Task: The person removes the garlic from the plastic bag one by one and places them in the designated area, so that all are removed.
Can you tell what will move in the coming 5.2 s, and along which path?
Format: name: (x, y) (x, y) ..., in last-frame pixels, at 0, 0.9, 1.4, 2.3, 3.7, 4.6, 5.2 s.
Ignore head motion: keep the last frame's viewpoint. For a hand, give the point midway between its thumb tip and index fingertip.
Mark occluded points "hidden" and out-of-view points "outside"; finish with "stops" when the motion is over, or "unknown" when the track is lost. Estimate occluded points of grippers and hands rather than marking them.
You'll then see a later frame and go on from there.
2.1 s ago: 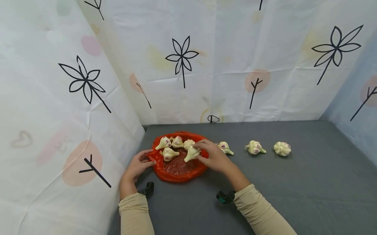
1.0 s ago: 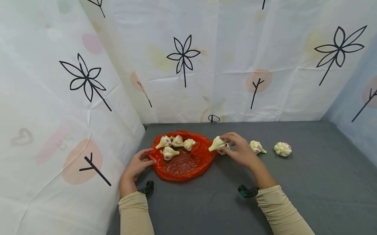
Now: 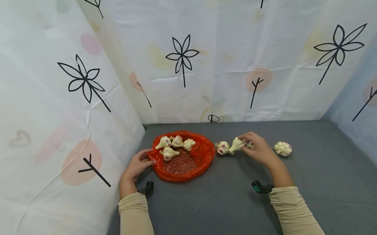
right hand: (239, 144) (241, 147) (241, 146) (217, 148) (191, 145) stops

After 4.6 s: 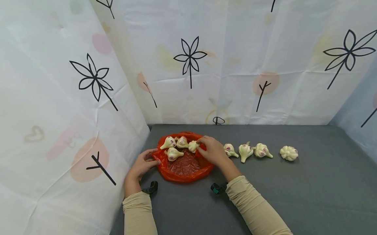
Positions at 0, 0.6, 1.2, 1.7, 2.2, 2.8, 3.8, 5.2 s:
white garlic bulb: (193, 146) (193, 144) (194, 143) (199, 143) (206, 147) (221, 152) (229, 152) (232, 161)
right hand: (196, 147) (196, 144) (198, 143) (203, 143) (212, 146) (228, 152) (238, 153) (241, 161)

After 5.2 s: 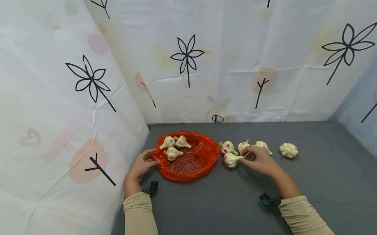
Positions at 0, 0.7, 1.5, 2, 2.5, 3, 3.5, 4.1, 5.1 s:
right hand: (240, 160) (241, 166) (238, 161) (223, 155) (203, 152) (188, 150) (177, 150) (169, 153) (169, 154)

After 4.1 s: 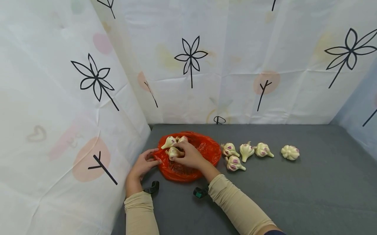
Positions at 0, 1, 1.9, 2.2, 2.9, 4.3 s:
white garlic bulb: (174, 153) (174, 154) (180, 149) (185, 147) (197, 147) (229, 153)
right hand: (171, 153) (171, 154) (178, 150) (184, 148) (197, 148) (231, 156)

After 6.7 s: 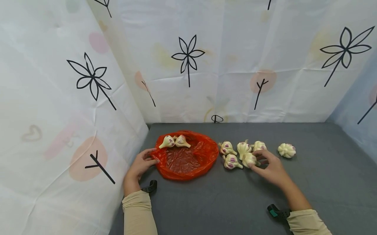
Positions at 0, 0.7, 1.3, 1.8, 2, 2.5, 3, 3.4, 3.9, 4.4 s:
right hand: (250, 161) (249, 161) (249, 161) (250, 161) (251, 162) (251, 162) (249, 156) (238, 150) (219, 144) (203, 141)

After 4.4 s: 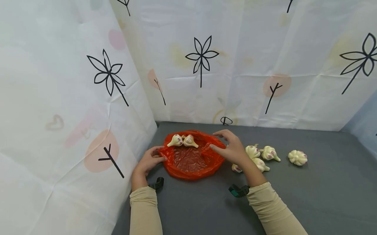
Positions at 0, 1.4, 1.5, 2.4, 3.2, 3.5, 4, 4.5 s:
white garlic bulb: (189, 141) (189, 141) (188, 141) (188, 140) (191, 142) (192, 143) (194, 146) (194, 152)
white garlic bulb: (176, 140) (176, 140) (176, 140) (176, 140) (177, 142) (178, 142) (179, 145) (180, 149)
right hand: (211, 142) (188, 140) (187, 141) (187, 140) (188, 140) (190, 141) (190, 145) (190, 152)

